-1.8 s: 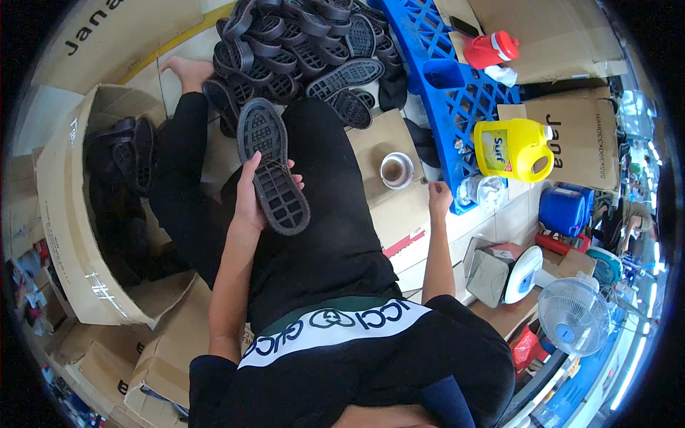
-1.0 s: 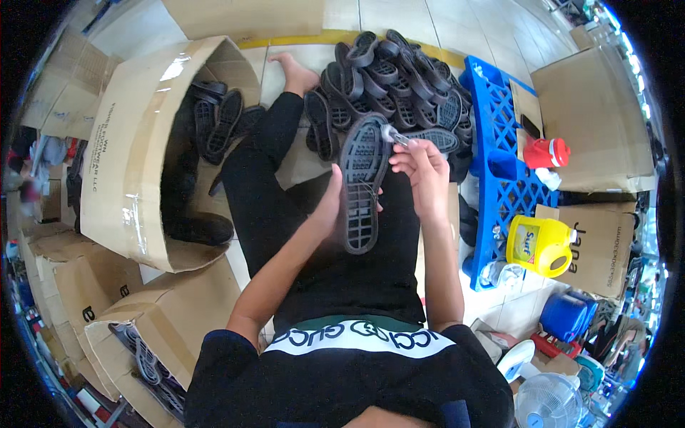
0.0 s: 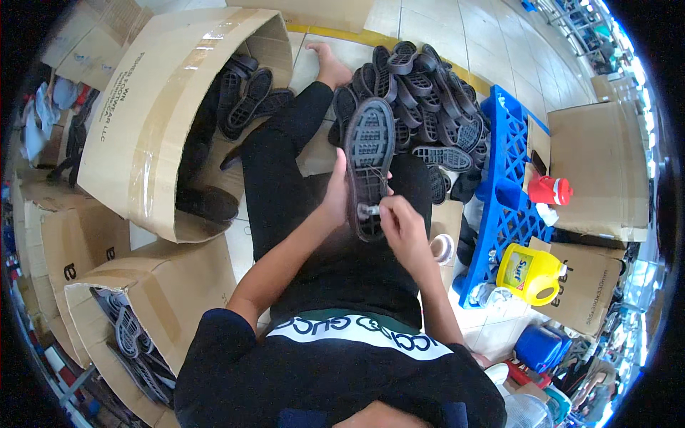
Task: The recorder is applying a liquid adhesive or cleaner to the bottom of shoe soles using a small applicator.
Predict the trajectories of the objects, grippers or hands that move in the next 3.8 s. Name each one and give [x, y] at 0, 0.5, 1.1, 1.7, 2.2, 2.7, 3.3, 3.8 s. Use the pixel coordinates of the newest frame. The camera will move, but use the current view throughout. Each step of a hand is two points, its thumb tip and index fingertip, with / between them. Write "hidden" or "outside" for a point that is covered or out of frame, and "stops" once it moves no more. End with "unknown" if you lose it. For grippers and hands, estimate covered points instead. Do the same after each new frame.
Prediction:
small metal applicator with swab tip: [371, 211] [409, 135] [408, 125] [377, 221] [357, 165] [376, 173] [371, 190] [428, 224]
dark rubber shoe sole: [369, 169] [375, 172] [381, 170] [363, 153] [371, 157] [366, 159] [348, 161] [359, 153]
left hand: [335, 148]/[385, 160] [347, 150]/[393, 168] [350, 148]/[391, 168] [323, 141]/[371, 149] [330, 141]/[373, 149] [331, 138]/[379, 150] [326, 138]/[372, 152] [393, 131]/[411, 159]
right hand: [383, 212]/[385, 208] [424, 151]/[426, 142] [416, 139]/[419, 132] [388, 238]/[391, 231] [377, 190]/[368, 174] [394, 196]/[389, 183] [389, 217]/[386, 206] [430, 236]/[429, 232]

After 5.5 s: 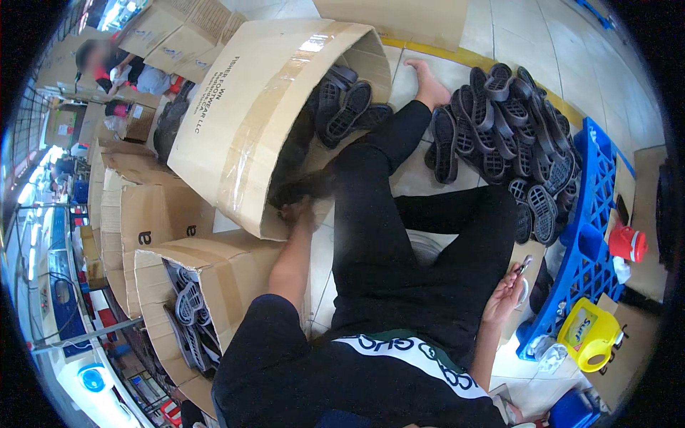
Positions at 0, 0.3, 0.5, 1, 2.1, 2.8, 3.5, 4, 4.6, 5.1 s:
small metal applicator with swab tip: [523, 266] [522, 304] [520, 324] [512, 314] [520, 334] [541, 317] [547, 210] [534, 187] [469, 264] [527, 166]
dark rubber shoe sole: [300, 193] [330, 182] hidden hidden [360, 196] [499, 228] [501, 222] [501, 219] [487, 202] [493, 206]
left hand: [455, 88]/[427, 62] [357, 190]/[348, 177] [339, 190]/[327, 171] [355, 181]/[350, 163] [339, 182]/[338, 177] [482, 218]/[499, 236] [479, 212]/[502, 229] [478, 213]/[501, 223] [461, 193]/[494, 210] [467, 195]/[498, 213]
right hand: [524, 280]/[520, 266] [525, 307]/[523, 300] [522, 325]/[518, 323] [512, 318]/[512, 320] [521, 335]/[519, 337] [536, 319]/[536, 320] [563, 220]/[556, 217] [545, 192]/[538, 192] [476, 268]/[481, 265] [535, 191]/[536, 180]

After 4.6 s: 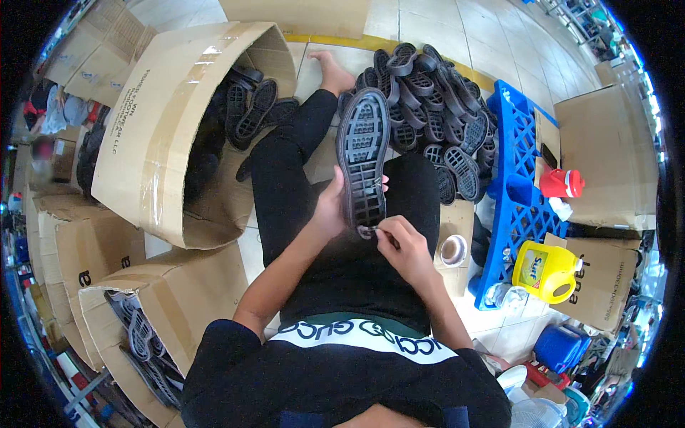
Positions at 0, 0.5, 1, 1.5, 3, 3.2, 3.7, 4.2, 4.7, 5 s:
small metal applicator with swab tip: [370, 230] [398, 112] [402, 115] [384, 188] [371, 184] [380, 218] [382, 204] [435, 190] stops
dark rubber shoe sole: [364, 163] [372, 164] [373, 167] [365, 157] [358, 158] [357, 157] [345, 162] [417, 121] [444, 73] [444, 73]
left hand: [335, 164]/[378, 167] [343, 163]/[383, 169] [347, 168]/[380, 168] [343, 162]/[364, 148] [332, 158]/[366, 155] [332, 157]/[368, 155] [320, 156]/[350, 158] [398, 95]/[424, 119] [354, 94]/[354, 99] [212, 130]/[210, 129]
right hand: [380, 231]/[384, 226] [414, 134]/[413, 123] [409, 134]/[413, 127] [394, 201]/[401, 199] [389, 204]/[384, 193] [394, 233]/[392, 223] [390, 219]/[393, 214] [437, 203]/[434, 201] [441, 203]/[439, 201] [444, 199]/[438, 198]

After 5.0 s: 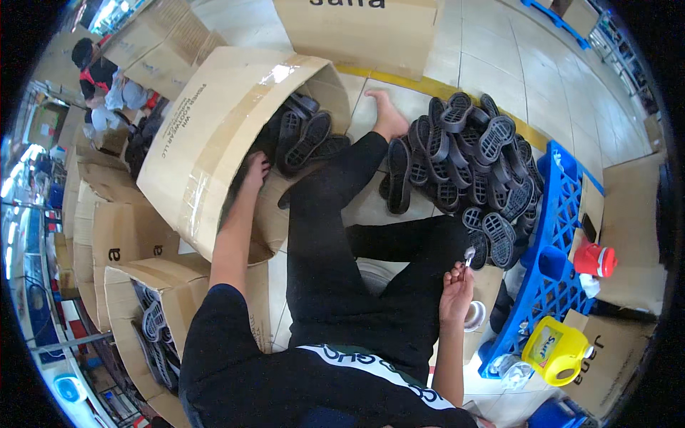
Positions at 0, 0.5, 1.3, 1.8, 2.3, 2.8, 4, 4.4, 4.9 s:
small metal applicator with swab tip: [468, 258] [458, 251] [460, 244] [465, 254] [478, 259] [472, 260] [478, 305] [467, 316] [476, 322]
dark rubber shoe sole: [307, 141] [307, 141] [291, 138] [314, 140] [332, 135] [333, 137] [443, 228] [455, 277] [455, 272]
left hand: [263, 151]/[262, 150] [273, 155]/[271, 159] [274, 159]/[273, 162] [306, 149]/[306, 154] [338, 151]/[330, 155] [335, 163]/[327, 162] [431, 231]/[450, 224] [441, 273]/[455, 268] [442, 272]/[457, 261]
right hand: [471, 270]/[465, 268] [462, 263]/[456, 260] [464, 257]/[459, 256] [466, 267]/[462, 264] [479, 271]/[472, 268] [477, 269]/[471, 267] [481, 312]/[477, 312] [469, 319]/[469, 323] [479, 324]/[479, 327]

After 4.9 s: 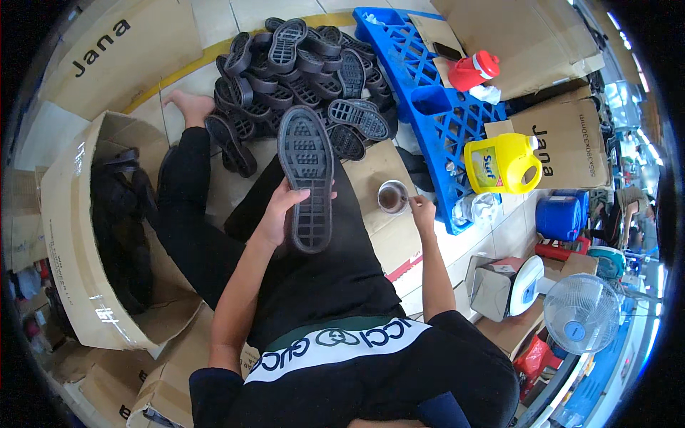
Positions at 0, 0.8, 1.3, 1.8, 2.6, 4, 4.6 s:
small metal applicator with swab tip: [407, 198] [404, 161] [288, 107] [272, 143] [284, 153] [291, 189] [266, 201]
dark rubber shoe sole: [308, 179] [308, 170] [291, 168] [290, 170] [267, 159] [239, 154] [225, 162]
left hand: [305, 189]/[317, 167] [280, 162]/[320, 153] [260, 167]/[301, 155] [260, 167]/[303, 157] [235, 157]/[283, 142] [227, 163]/[249, 139] [204, 171]/[237, 140]
right hand: [410, 197]/[413, 199] [416, 169]/[407, 169] [310, 106]/[300, 114] [291, 138]/[291, 138] [306, 154]/[303, 149] [308, 201]/[306, 193] [281, 202]/[282, 195]

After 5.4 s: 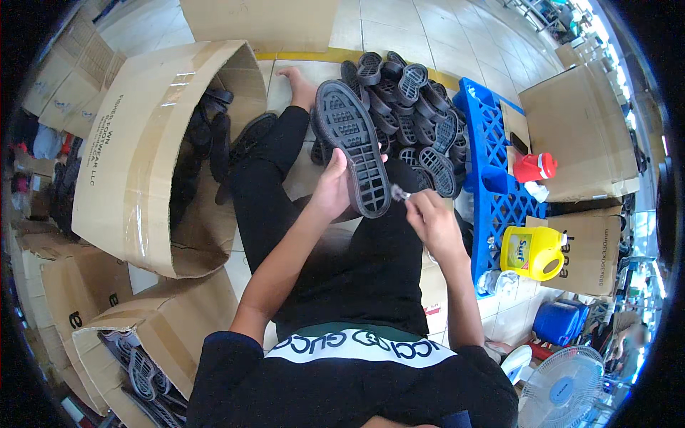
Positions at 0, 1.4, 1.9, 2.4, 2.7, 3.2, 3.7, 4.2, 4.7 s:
small metal applicator with swab tip: [401, 194] [385, 168] [382, 168] [411, 135] [399, 116] [397, 132] [432, 179] [422, 191] [423, 191]
dark rubber shoe sole: [354, 148] [365, 152] [364, 148] [377, 158] [376, 156] [382, 167] [370, 167] [401, 85] [382, 64]
left hand: [334, 145]/[370, 139] [346, 144]/[381, 143] [343, 140]/[380, 140] [360, 154]/[389, 154] [362, 156]/[380, 149] [372, 167]/[393, 166] [355, 148]/[387, 161] [380, 55]/[411, 74] [247, 124]/[244, 122]
right hand: [409, 207]/[413, 202] [397, 194]/[396, 182] [392, 189]/[392, 177] [430, 141]/[422, 144] [417, 124]/[408, 125] [408, 133]/[405, 134] [441, 186]/[435, 184] [429, 199]/[425, 198] [432, 198]/[426, 199]

